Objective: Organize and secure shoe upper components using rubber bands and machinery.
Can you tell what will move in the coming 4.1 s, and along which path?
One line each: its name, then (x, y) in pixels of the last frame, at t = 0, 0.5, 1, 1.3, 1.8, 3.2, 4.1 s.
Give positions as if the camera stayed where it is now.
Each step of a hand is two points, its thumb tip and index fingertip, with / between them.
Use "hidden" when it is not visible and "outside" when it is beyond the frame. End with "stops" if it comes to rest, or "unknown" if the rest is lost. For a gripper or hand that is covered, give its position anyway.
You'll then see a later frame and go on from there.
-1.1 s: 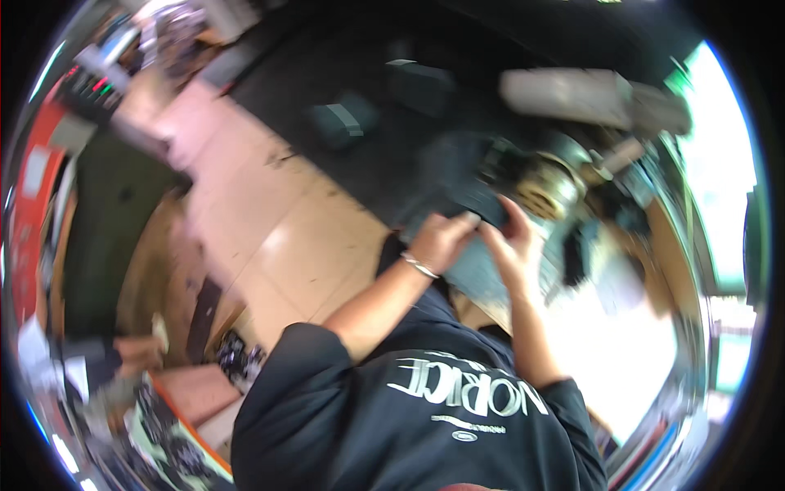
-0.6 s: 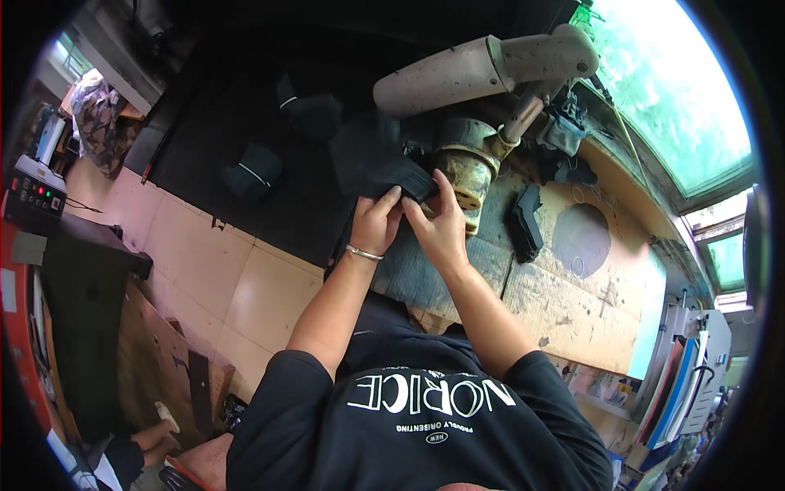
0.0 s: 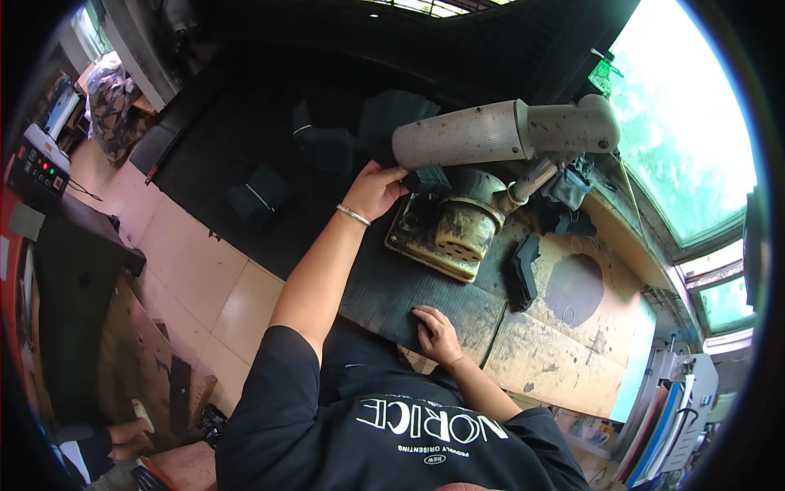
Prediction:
stack of black shoe upper pieces: (395, 128) (401, 137) (409, 161) (416, 173) (416, 184) (407, 175) (398, 153)
left hand: (402, 168)/(409, 164) (417, 171)/(422, 167) (421, 184)/(428, 177) (423, 193)/(431, 182) (422, 205)/(428, 193) (410, 193)/(416, 185) (410, 182)/(412, 172)

